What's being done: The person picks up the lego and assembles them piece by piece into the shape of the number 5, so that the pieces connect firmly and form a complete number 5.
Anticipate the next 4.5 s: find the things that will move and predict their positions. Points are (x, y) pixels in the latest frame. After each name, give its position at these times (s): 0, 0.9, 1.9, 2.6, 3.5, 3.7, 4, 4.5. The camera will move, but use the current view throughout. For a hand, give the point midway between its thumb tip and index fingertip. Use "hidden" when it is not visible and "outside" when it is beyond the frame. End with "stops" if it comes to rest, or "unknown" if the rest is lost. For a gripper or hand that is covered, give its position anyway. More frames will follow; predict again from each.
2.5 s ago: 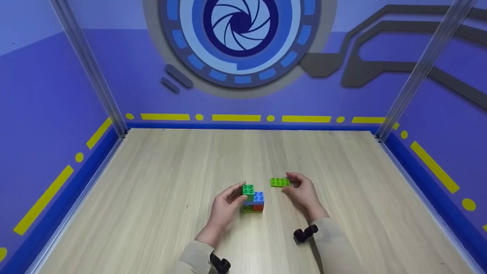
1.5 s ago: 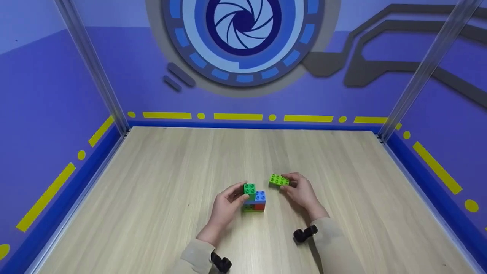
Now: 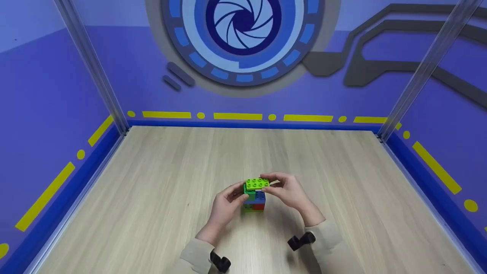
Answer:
right hand: (264, 185) (261, 189) (260, 190) (260, 189) (260, 188) (260, 190) (261, 194) (262, 198)

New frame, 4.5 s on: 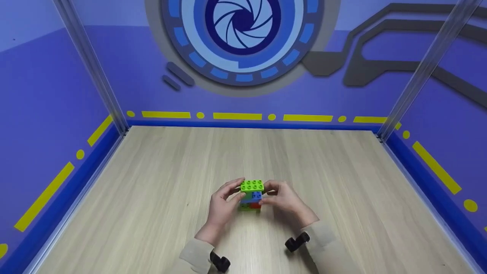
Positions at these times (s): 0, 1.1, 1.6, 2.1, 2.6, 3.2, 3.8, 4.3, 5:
lime green flat lego plate: (252, 186) (252, 186) (252, 185) (252, 185) (252, 185) (252, 186) (251, 178) (249, 173) (247, 171)
multicolored lego assembly: (251, 199) (251, 199) (251, 199) (252, 199) (252, 198) (252, 198) (251, 194) (249, 191) (248, 189)

